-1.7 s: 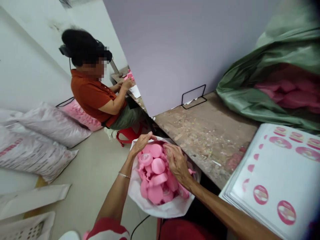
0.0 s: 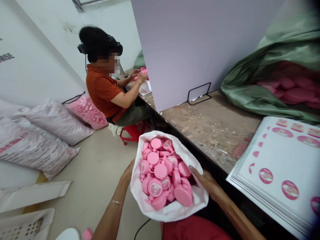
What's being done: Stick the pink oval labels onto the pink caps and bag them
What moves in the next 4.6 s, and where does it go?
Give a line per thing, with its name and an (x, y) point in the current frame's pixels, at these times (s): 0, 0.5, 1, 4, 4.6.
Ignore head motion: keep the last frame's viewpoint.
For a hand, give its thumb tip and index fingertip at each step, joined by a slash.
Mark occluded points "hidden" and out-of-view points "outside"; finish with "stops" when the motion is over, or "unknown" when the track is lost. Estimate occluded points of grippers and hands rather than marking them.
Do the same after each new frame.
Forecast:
white sack of pink caps: (167, 177) (160, 164) (153, 161) (180, 128) (177, 118)
stack of oval label sheets: (284, 171) (284, 171) (284, 171) (284, 171) (297, 177)
black utility knife: hidden hidden hidden outside (312, 170)
left hand: (142, 154)/(144, 157) (122, 144)/(121, 153) (107, 139)/(107, 149) (197, 135)/(189, 137) (264, 133)/(242, 119)
right hand: (192, 165)/(189, 169) (190, 146)/(185, 145) (188, 139)/(183, 136) outside outside

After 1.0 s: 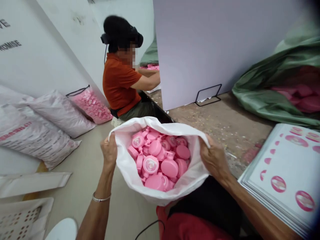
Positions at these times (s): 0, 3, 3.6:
white sack of pink caps: (160, 160) (189, 129) (187, 118)
stack of oval label sheets: (293, 179) (293, 179) (310, 189)
left hand: (114, 134)/(114, 144) (207, 138)/(197, 139) (278, 141)/(254, 125)
right hand: (199, 140)/(193, 137) outside outside

